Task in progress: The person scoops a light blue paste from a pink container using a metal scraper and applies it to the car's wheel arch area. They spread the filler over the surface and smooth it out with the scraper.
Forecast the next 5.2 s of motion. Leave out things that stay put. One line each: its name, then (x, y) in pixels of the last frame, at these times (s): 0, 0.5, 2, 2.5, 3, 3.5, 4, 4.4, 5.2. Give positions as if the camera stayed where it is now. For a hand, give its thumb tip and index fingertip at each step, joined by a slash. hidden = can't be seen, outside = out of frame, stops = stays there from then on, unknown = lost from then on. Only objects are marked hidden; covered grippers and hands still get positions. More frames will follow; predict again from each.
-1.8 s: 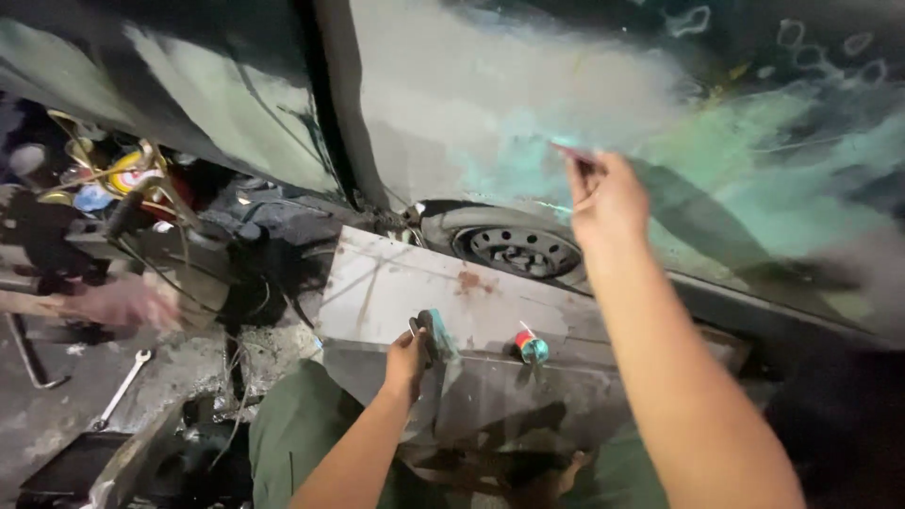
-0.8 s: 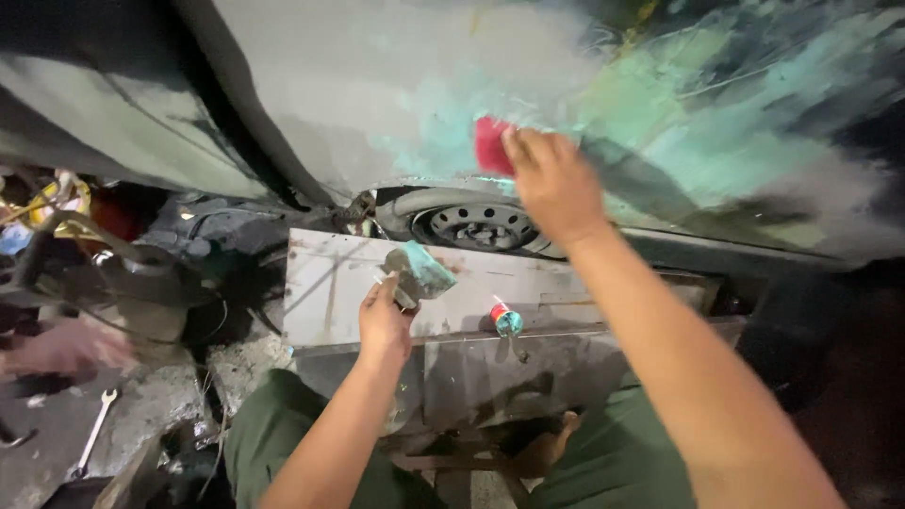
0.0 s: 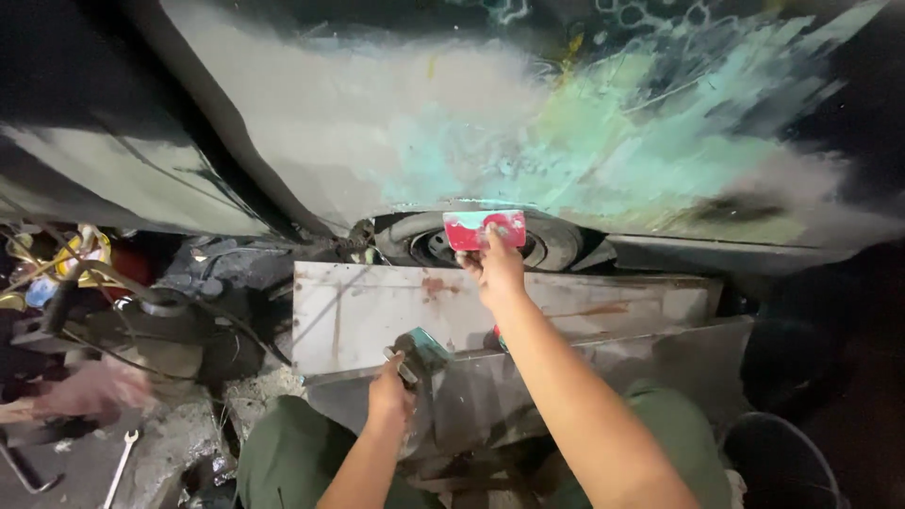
pink plastic spreader: (484, 229) (530, 149) (476, 245) (473, 205) (564, 97) (554, 277) (543, 346) stops
metal scraper: (419, 353) (413, 359) (404, 364) (409, 366) (410, 365) (410, 332) (439, 234) (445, 230) (496, 233)
left hand: (398, 352)/(405, 384) (395, 355)/(401, 361) (390, 363)/(393, 375) (391, 364)/(397, 376) (394, 361)/(404, 366) (400, 333)/(401, 338) (418, 237)/(419, 237) (428, 231)/(422, 233) (485, 233)/(481, 235)
right hand: (487, 223)/(479, 230) (532, 132)/(511, 149) (475, 246)/(479, 257) (475, 192)/(471, 206) (558, 97)/(567, 98) (548, 267)/(552, 267) (545, 345)/(547, 342) stops

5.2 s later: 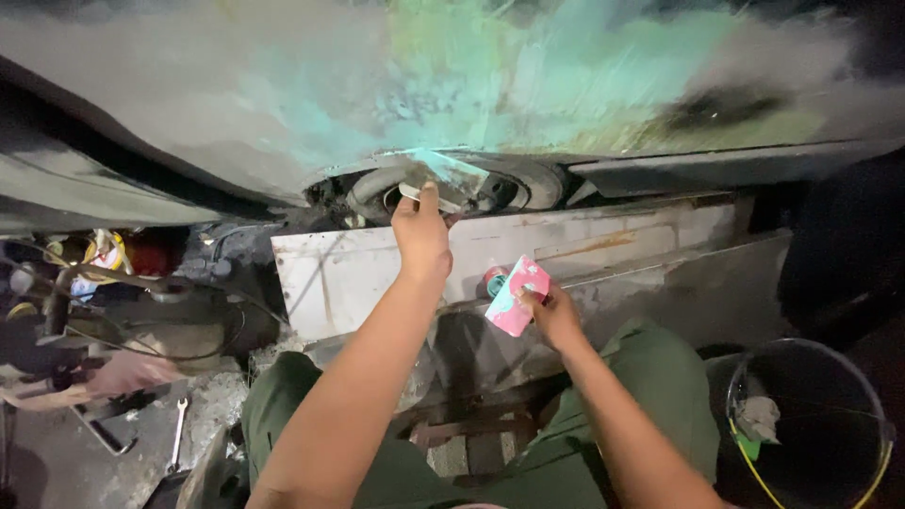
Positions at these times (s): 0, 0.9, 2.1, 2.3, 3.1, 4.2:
pink plastic spreader: (518, 296) (514, 298) (522, 299) (537, 299) (492, 442) (533, 378)
metal scraper: (445, 181) (408, 189) (363, 192) (391, 272) (446, 412) (396, 406)
left hand: (429, 184)/(432, 186) (390, 191)/(390, 195) (345, 206)/(352, 208) (363, 275)/(365, 279) (409, 424)/(426, 398) (365, 458)/(385, 457)
right hand: (519, 294)/(525, 290) (521, 297)/(522, 290) (524, 299)/(529, 291) (535, 293)/(536, 292) (489, 446)/(466, 436) (554, 397)/(551, 395)

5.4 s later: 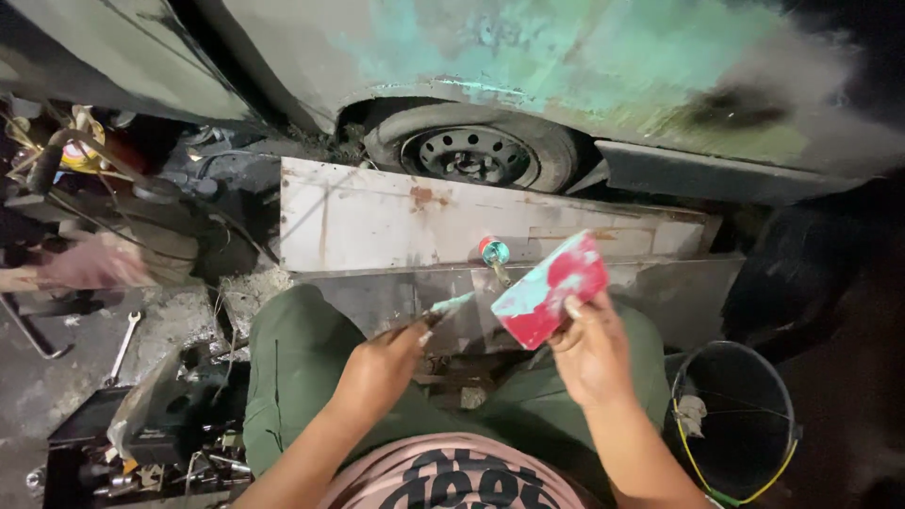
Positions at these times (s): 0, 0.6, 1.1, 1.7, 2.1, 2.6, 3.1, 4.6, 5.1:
pink plastic spreader: (552, 290) (519, 344) (552, 349) (533, 322) (540, 310) (549, 319) (524, 354) (528, 315) (545, 317)
metal scraper: (444, 310) (452, 338) (458, 323) (453, 345) (488, 332) (448, 321) (452, 346) (480, 327) (447, 324)
left hand: (412, 347)/(423, 334) (424, 339)/(441, 328) (415, 336)/(428, 309) (444, 366)/(457, 333) (441, 366)/(484, 347) (407, 351)/(438, 323) (422, 347)/(440, 329) (432, 369)/(469, 340) (410, 354)/(445, 337)
right hand: (568, 305)/(566, 287) (522, 371)/(513, 340) (545, 387)/(547, 348) (557, 335)/(560, 351) (547, 342)/(539, 327) (571, 331)/(567, 324) (533, 381)/(521, 348) (547, 326)/(540, 321) (566, 330)/(560, 321)

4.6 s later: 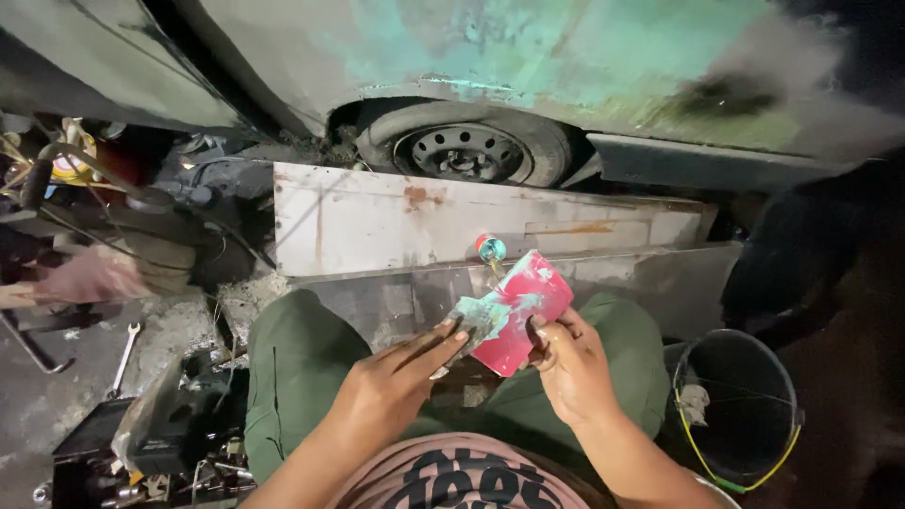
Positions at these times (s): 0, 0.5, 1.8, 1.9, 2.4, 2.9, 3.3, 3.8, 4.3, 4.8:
pink plastic spreader: (520, 311) (537, 313) (530, 337) (528, 318) (525, 339) (533, 363) (543, 382) (539, 333) (526, 312) (544, 345)
metal scraper: (471, 325) (438, 324) (456, 338) (470, 340) (443, 321) (454, 353) (455, 363) (447, 322) (468, 330) (432, 337)
left hand: (425, 369)/(460, 339) (403, 355)/(437, 337) (417, 382)/(429, 353) (425, 382)/(452, 355) (384, 374)/(434, 338) (413, 355)/(421, 367) (411, 361)/(434, 347) (413, 369)/(421, 335) (416, 360)/(458, 343) (397, 336)/(413, 324)
right hand: (540, 321)/(533, 317) (559, 325)/(553, 316) (553, 351)/(552, 345) (536, 345)/(530, 337) (543, 350)/(541, 354) (547, 394)/(531, 357) (550, 419)/(541, 383) (560, 347)/(561, 344) (534, 333)/(533, 340) (563, 362)/(559, 343)

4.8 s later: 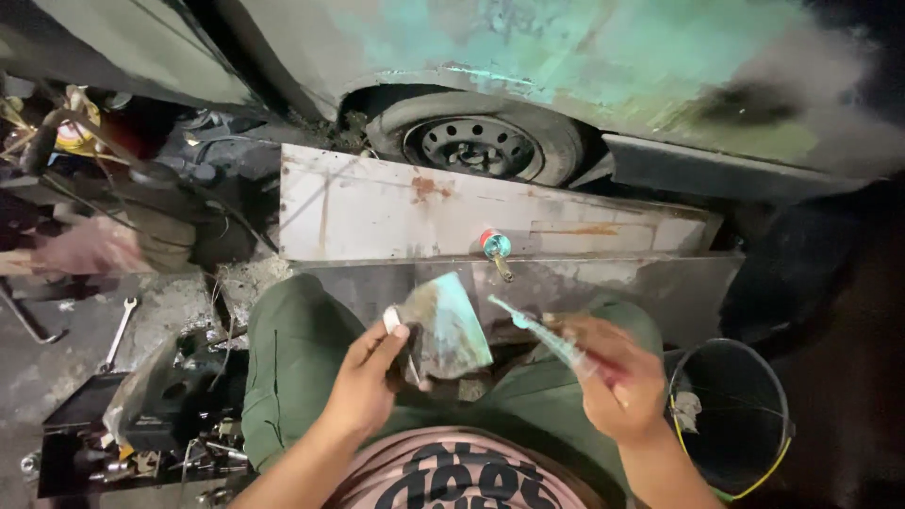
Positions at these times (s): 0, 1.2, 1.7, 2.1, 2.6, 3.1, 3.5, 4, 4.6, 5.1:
pink plastic spreader: (554, 344) (537, 297) (560, 330) (536, 361) (564, 341) (531, 301) (548, 301) (533, 320) (504, 293) (529, 243)
metal scraper: (440, 329) (489, 331) (433, 302) (461, 357) (426, 302) (481, 315) (430, 303) (449, 308) (454, 247) (437, 264)
left hand: (405, 326)/(421, 316) (447, 360)/(486, 345) (389, 334)/(412, 324) (423, 343)/(429, 329) (382, 327)/(399, 299) (441, 351)/(478, 333) (405, 335)/(414, 327) (415, 299)/(437, 282) (421, 297)/(438, 265) (410, 291)/(444, 263)
right hand: (573, 362)/(570, 342) (538, 324)/(530, 310) (579, 343)/(578, 335) (554, 395)/(530, 356) (569, 362)/(565, 351) (535, 320)/(529, 323) (569, 319)/(565, 321) (555, 337)/(524, 319) (527, 296)/(520, 296) (546, 254)/(547, 254)

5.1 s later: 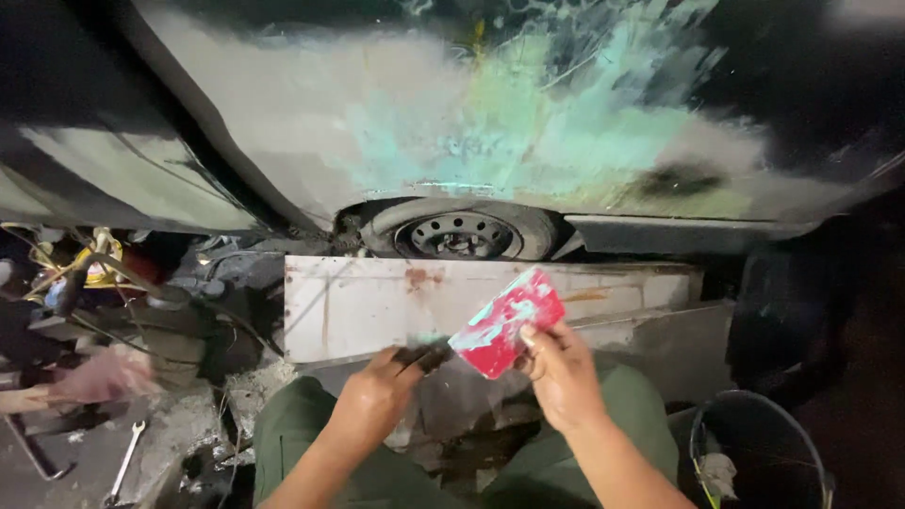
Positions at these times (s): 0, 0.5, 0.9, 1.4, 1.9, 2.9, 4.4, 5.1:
pink plastic spreader: (508, 322) (502, 249) (455, 156) (503, 2) (455, 166) (430, 92) (490, 282) (462, 199)
metal scraper: (428, 352) (395, 296) (367, 170) (367, 163) (363, 197) (384, 188) (321, 25) (410, 214)
left hand: (406, 381)/(434, 351) (368, 303)/(362, 301) (346, 173)/(344, 184) (352, 154)/(353, 159) (352, 199)/(348, 204) (369, 182)/(376, 187) (305, 54)/(317, 59) (419, 221)/(408, 227)
right hand: (525, 331)/(525, 331) (501, 256)/(511, 248) (452, 153)/(454, 159) (496, 21)/(501, 33) (456, 162)/(456, 170) (442, 101)/(419, 77) (489, 281)/(490, 282) (463, 195)/(467, 202)

